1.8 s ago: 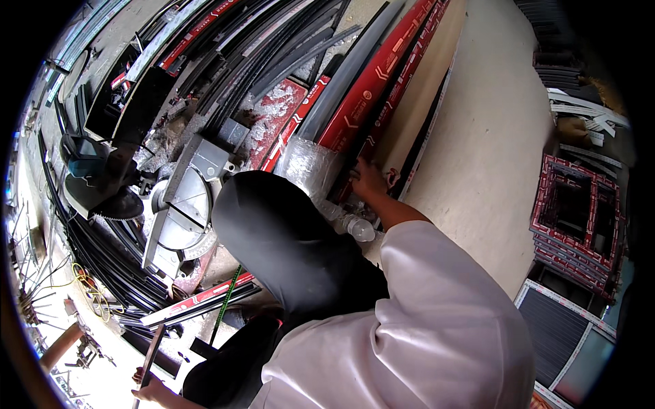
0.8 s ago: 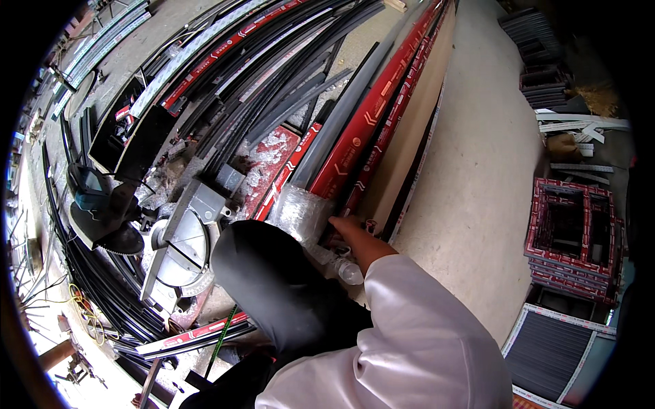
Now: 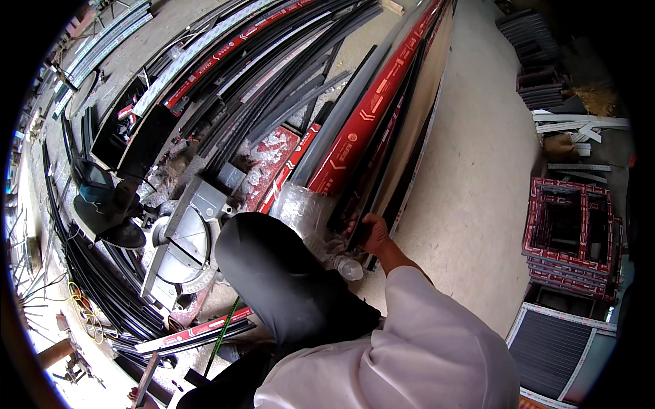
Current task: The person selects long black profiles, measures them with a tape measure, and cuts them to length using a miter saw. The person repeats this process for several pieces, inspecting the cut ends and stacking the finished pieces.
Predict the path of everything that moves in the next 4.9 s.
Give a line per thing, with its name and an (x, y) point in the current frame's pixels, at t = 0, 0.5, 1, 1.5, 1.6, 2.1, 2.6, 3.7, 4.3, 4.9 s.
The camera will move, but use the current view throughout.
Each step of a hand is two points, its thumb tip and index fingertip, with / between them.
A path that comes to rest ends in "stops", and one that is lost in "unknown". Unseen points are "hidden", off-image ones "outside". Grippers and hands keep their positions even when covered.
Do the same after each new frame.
short black mitered profile with red film: (146, 379) (148, 382) (146, 391) (144, 388) (144, 377) (129, 383) (129, 377) (120, 338) (126, 395) (134, 366)
long black profile with red film: (399, 118) (379, 113) (358, 121) (300, 155) (318, 155) (260, 77) (171, 250) (165, 297) (146, 322) (125, 344)
left hand: (125, 405)/(126, 391) (127, 407)/(127, 394) outside/(129, 400) (135, 391)/(132, 389) (123, 396)/(125, 382) (117, 389)/(115, 382) (126, 366)/(131, 358) (136, 329)/(147, 324) (110, 387)/(112, 380) (123, 364)/(132, 351)
right hand: (365, 219)/(357, 217) (338, 208)/(334, 207) (323, 205)/(328, 205) (352, 190)/(353, 198) (370, 177)/(369, 191) (226, 83)/(201, 96) (130, 267)/(130, 289) (148, 302)/(159, 317) (207, 277)/(213, 260) (168, 296)/(168, 275)

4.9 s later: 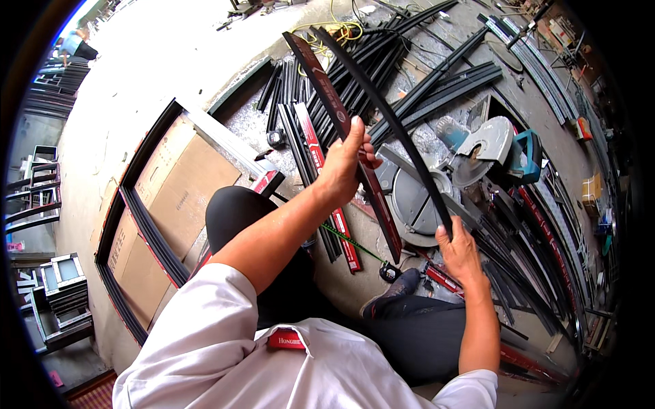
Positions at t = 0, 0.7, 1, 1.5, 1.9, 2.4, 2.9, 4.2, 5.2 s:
short black mitered profile with red film: (346, 133) (351, 131) (352, 136) (357, 145) (401, 168) (413, 174) (416, 174) (430, 169) (431, 173)
long black profile with red film: (422, 169) (394, 178) (399, 189) (419, 200) (456, 217) (457, 224) (458, 223) (463, 222) (464, 223)
left hand: (355, 119)/(367, 139) (366, 122)/(378, 140) (367, 126)/(379, 142) (319, 89)/(333, 101) (350, 100)/(347, 98) (363, 106)/(346, 87) (364, 106)/(352, 89) (328, 100)/(369, 80) (325, 102)/(373, 86)
right hand: (440, 227)/(447, 223) (413, 234)/(428, 220) (408, 240)/(425, 223) (444, 245)/(452, 222) (478, 255)/(483, 238) (477, 258)/(483, 241) (479, 255)/(484, 241) (484, 258)/(491, 243) (483, 256)/(491, 241)

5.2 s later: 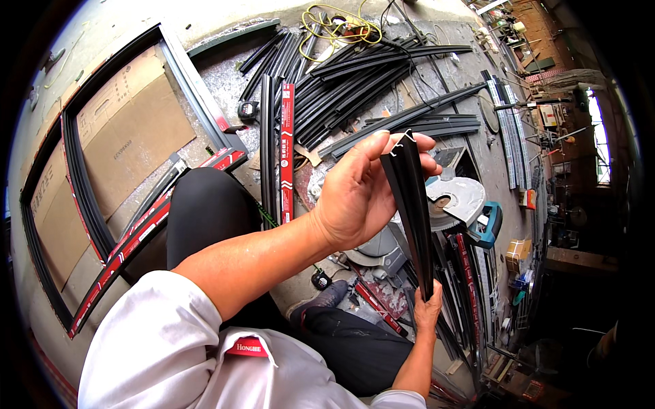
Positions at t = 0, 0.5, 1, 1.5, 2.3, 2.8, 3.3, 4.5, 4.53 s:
short black mitered profile with red film: (411, 217) (413, 217) (412, 216) (414, 213) (413, 221) (410, 223) (354, 198) (338, 183) (339, 183)
long black profile with red film: (427, 271) (427, 270) (427, 270) (429, 270) (427, 274) (425, 273) (399, 260) (381, 240) (382, 239)
left hand: (377, 130)/(430, 140) (379, 133)/(432, 140) (386, 136)/(428, 141) (391, 126)/(425, 125) (426, 191)/(421, 126) (421, 189)/(416, 125) (393, 220)/(438, 206) (327, 169)/(319, 166) (326, 167)/(318, 164)
right hand: (419, 290)/(430, 280) (419, 290)/(430, 280) (419, 292)/(429, 280) (421, 290)/(426, 279) (417, 292)/(421, 285) (416, 289)/(422, 282) (402, 283)/(408, 271) (362, 235)/(355, 238) (362, 234)/(355, 237)

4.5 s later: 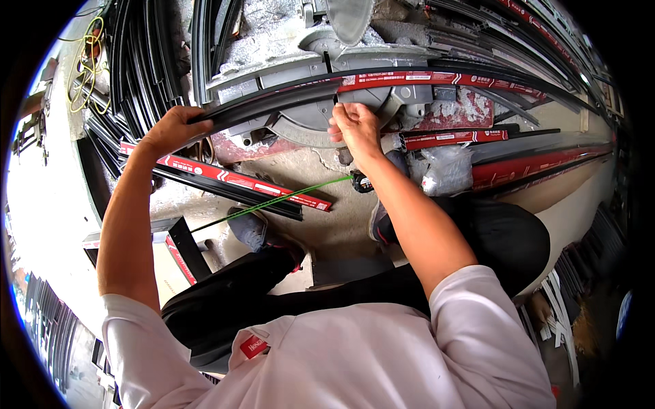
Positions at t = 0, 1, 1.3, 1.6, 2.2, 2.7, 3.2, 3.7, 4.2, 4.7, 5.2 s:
short black mitered profile with red film: (241, 112) (234, 106) (232, 103) (232, 104) (237, 100) (235, 103) (229, 102) (228, 101) (218, 104) stops
long black profile with red film: (363, 80) (346, 75) (345, 74) (343, 74) (352, 73) (346, 73) (346, 73) (348, 72) (342, 71) (345, 69) (319, 68)
miter saw with teal handle: (340, 51) (340, 51) (340, 51) (340, 51) (340, 51) (340, 51) (340, 51) (340, 51) (349, 45) (361, 38) (358, 74)
left hand: (212, 127)/(209, 131) (203, 115)/(195, 123) (201, 111)/(194, 119) (200, 112)/(195, 119) (207, 108)/(206, 112) (206, 111)/(206, 112) (221, 98)/(217, 102) stops
right hand: (335, 105)/(338, 110) (312, 82)/(314, 95) (311, 77)/(314, 91) (301, 79)/(305, 96) (297, 74)/(301, 92) (293, 77)/(301, 93) unknown

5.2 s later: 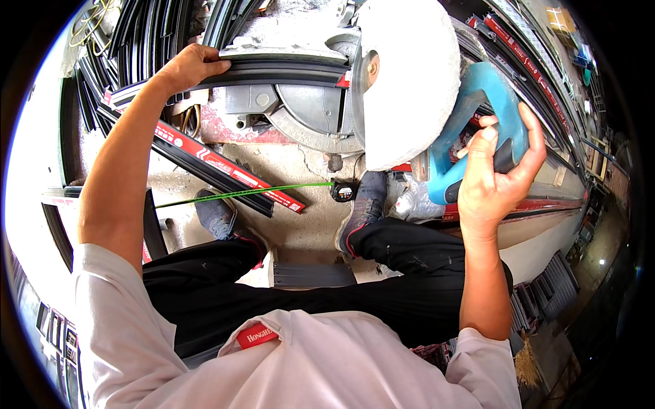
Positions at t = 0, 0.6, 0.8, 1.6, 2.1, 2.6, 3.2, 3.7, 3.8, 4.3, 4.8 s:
right hand: (485, 127)/(517, 107) (472, 144)/(509, 127) (474, 142)/(512, 125) (476, 140)/(514, 123) (474, 142)/(511, 124) (474, 142)/(510, 124) (485, 127)/(518, 106) (479, 134)/(513, 115) (477, 136)/(512, 116) (468, 142)/(504, 122) (466, 144)/(500, 124)

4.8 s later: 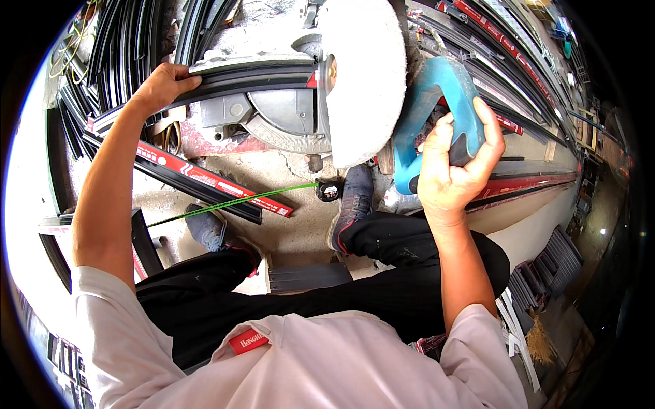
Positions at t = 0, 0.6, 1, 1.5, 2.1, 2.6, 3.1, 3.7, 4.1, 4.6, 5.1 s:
short black mitered profile with red film: (196, 91) (185, 91) (186, 88) (189, 94) (147, 136) (124, 191) (147, 243) (210, 210) (220, 157) (229, 160) (256, 164)
long black profile with red film: (292, 71) (267, 72) (267, 71) (230, 76) (167, 118) (134, 169) (139, 231) (76, 202) (104, 257) (133, 267) (142, 278)
miter saw with teal handle: (346, 90) (325, 73) (324, 71) (329, 79) (338, 39) (337, 28) stops
left hand: (200, 81)/(193, 87) (192, 80)/(184, 88) (191, 81)/(186, 86) (193, 85)/(187, 85) (145, 131)/(142, 137) (116, 192)/(114, 193) (147, 231)/(142, 223) (73, 216)/(82, 224) (110, 261)/(114, 266) (135, 263)/(131, 267) (139, 270)/(132, 269)
right hand: (440, 127)/(474, 102) (421, 131)/(462, 110) (411, 140)/(450, 124) (434, 120)/(465, 97) unknown

